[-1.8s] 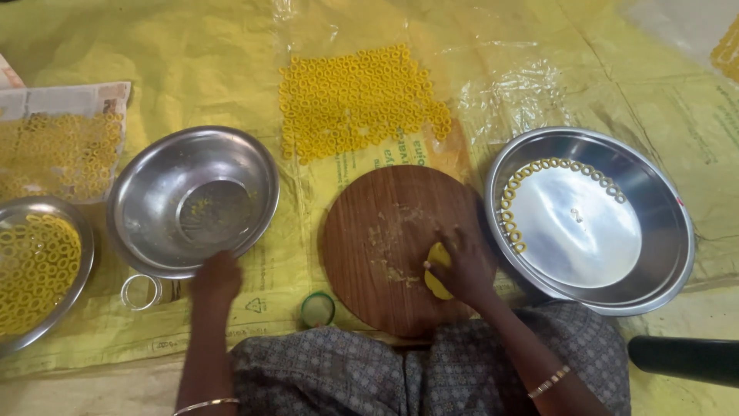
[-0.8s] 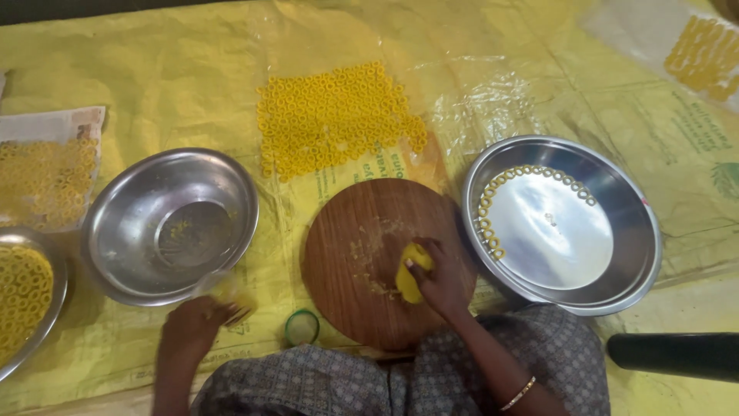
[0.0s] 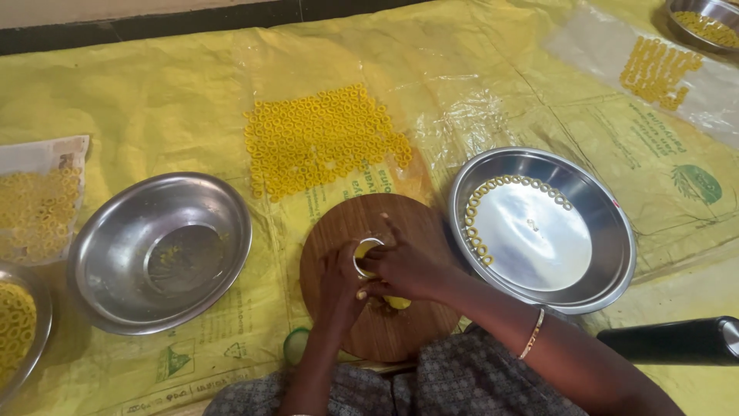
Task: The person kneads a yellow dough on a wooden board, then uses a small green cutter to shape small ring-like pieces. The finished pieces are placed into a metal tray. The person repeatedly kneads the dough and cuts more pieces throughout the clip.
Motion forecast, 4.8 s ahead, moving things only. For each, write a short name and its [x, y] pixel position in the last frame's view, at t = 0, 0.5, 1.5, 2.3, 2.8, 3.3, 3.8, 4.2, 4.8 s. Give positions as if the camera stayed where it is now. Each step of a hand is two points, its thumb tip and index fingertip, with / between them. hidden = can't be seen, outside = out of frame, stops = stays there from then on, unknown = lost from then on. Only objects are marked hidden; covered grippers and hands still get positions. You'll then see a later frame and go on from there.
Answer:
yellow dough lump: [397, 294] [397, 294] [397, 294] [394, 278] [393, 275] [382, 270] [386, 277] [380, 271] [392, 235]
small clear jar of oil: [369, 259] [367, 254] [257, 301] [249, 306] [253, 300] [259, 285] [258, 280] [264, 276] [267, 277]
left hand: [376, 278]/[359, 240] [373, 275]/[354, 235] [276, 301]/[233, 291] [275, 305]/[226, 287] [270, 306]/[232, 284] [276, 285]/[234, 278] [277, 285]/[237, 279] [280, 282]/[241, 274] [282, 276]/[234, 261]
right hand: [360, 296]/[364, 269] [360, 286]/[356, 274] [408, 247]/[406, 245] [390, 269]/[382, 250] [386, 274]/[382, 248] [377, 262]/[374, 245] [391, 315]/[378, 266] [378, 296]/[370, 265] [409, 271]/[397, 239]

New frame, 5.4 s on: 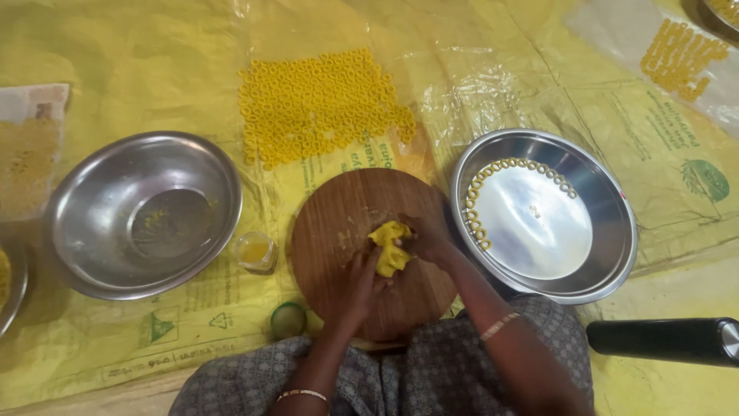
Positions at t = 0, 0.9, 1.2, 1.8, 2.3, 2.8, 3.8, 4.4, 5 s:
yellow dough lump: [390, 247] [383, 245] [380, 241] [384, 243] [379, 246] [385, 254] [396, 231] [392, 256] [383, 254]
left hand: [389, 279]/[380, 243] [374, 286]/[385, 249] [373, 284]/[386, 253] [375, 304]/[377, 254] [346, 279]/[336, 246] [344, 276]/[340, 257] [340, 259]/[327, 250] [353, 279]/[339, 263] [349, 276]/[337, 253]
right hand: [400, 240]/[402, 211] [386, 244]/[388, 217] [374, 228]/[376, 209] [381, 258]/[382, 213] [379, 242]/[374, 214] [382, 278]/[386, 239] [419, 269]/[391, 243] [393, 245]/[394, 228] [394, 241]/[381, 217]

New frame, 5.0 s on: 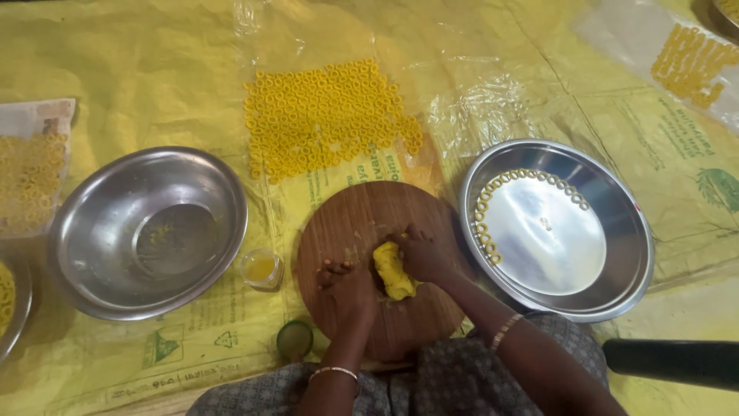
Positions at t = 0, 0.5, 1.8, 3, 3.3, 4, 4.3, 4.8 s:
yellow dough lump: [393, 270] [386, 259] [400, 235] [395, 264] [397, 269] [398, 268] [407, 277] [398, 265]
left hand: [358, 292]/[345, 269] [363, 283]/[340, 271] [354, 281]/[333, 276] [402, 293]/[344, 262] [403, 294]/[344, 262] [394, 274]/[343, 260] [398, 289]/[340, 262] [399, 287]/[345, 259]
right hand: [403, 256]/[390, 232] [377, 263]/[372, 245] [430, 270]/[403, 245] [396, 234]/[400, 214] [394, 269]/[392, 240] [395, 253]/[388, 226] [421, 281]/[410, 248] [401, 248]/[392, 220]

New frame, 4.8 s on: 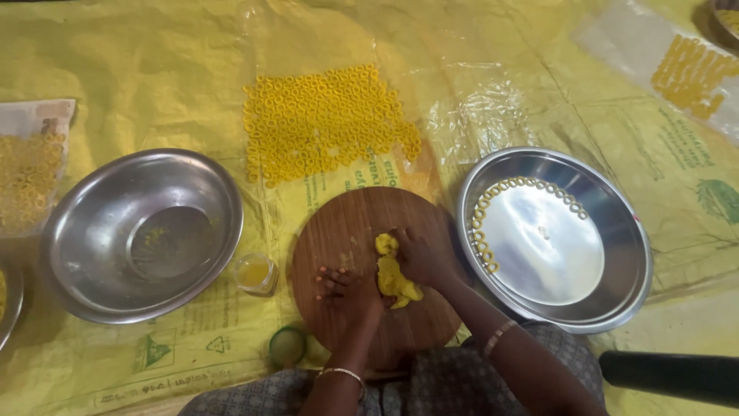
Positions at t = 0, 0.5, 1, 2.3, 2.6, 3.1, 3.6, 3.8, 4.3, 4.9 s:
yellow dough lump: [395, 273] [398, 275] [398, 282] [394, 257] [398, 261] [401, 268] [393, 256] [405, 264] [399, 270] [404, 273]
left hand: [395, 295]/[342, 265] [394, 300]/[339, 267] [376, 292]/[341, 270] [365, 296]/[339, 266] [390, 259]/[375, 248] [395, 296]/[391, 283] [393, 294]/[394, 282] [401, 292]/[392, 272] [397, 283]/[389, 260] [398, 303]/[388, 250]
right hand: [398, 255]/[390, 227] [388, 253]/[381, 232] [402, 314]/[393, 266] [416, 278]/[407, 270] [420, 306]/[404, 298] [394, 262]/[399, 239] [392, 239]/[398, 224] [390, 260]/[400, 230] [407, 265]/[403, 243] [406, 292]/[411, 249]

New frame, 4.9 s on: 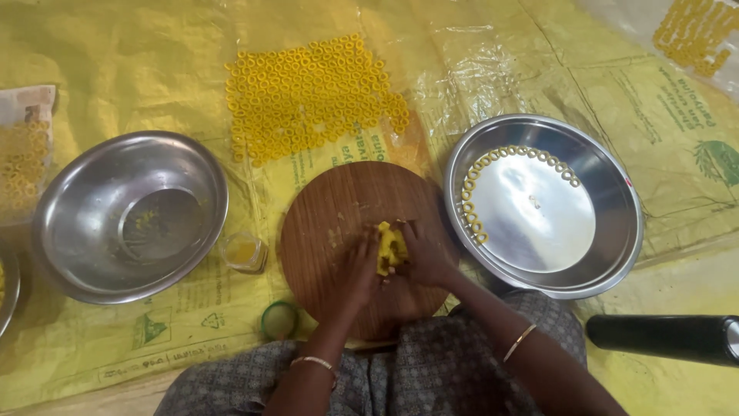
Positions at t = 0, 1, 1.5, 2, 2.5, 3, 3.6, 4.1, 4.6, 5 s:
yellow dough lump: [389, 248] [395, 266] [388, 259] [388, 247] [383, 237] [384, 236] [383, 256] [377, 269] [371, 265] [363, 268]
left hand: [385, 278]/[373, 227] [386, 279]/[374, 260] [376, 259]/[376, 235] [375, 262]/[376, 226] [367, 247]/[375, 219] [368, 265]/[367, 228] [380, 277]/[364, 274] [374, 248]/[369, 227] [377, 249]/[376, 215] [365, 253]/[359, 222]
right hand: [392, 267]/[395, 225] [422, 299]/[406, 282] [387, 260]/[382, 238] [391, 261]/[384, 228] [386, 255]/[383, 220] [393, 279]/[385, 233] [391, 258]/[397, 233] [383, 243]/[379, 225] [381, 241]/[373, 218] [364, 260]/[358, 222]

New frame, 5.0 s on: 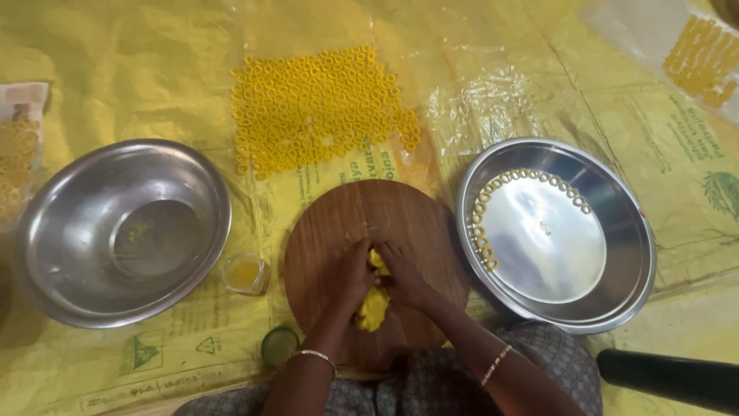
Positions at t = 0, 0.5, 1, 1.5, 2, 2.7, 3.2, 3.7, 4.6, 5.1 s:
yellow dough lump: [374, 291] [385, 278] [381, 279] [386, 279] [382, 259] [398, 285] [399, 286] [400, 283] [395, 281] [391, 281]
left hand: [376, 274]/[371, 241] [381, 278]/[371, 233] [375, 275]/[370, 246] [383, 310]/[375, 245] [380, 271]/[369, 234] [377, 285]/[373, 278] [389, 252]/[389, 236] [395, 272]/[385, 247] [391, 285]/[382, 245] [379, 265]/[389, 239]
right hand: [376, 283]/[372, 243] [383, 267]/[377, 234] [383, 280]/[379, 246] [387, 297]/[387, 250] [386, 257]/[382, 233] [432, 281]/[427, 266] [399, 261]/[399, 248] [399, 271]/[393, 250] [397, 280]/[400, 246] [393, 282]/[393, 253]

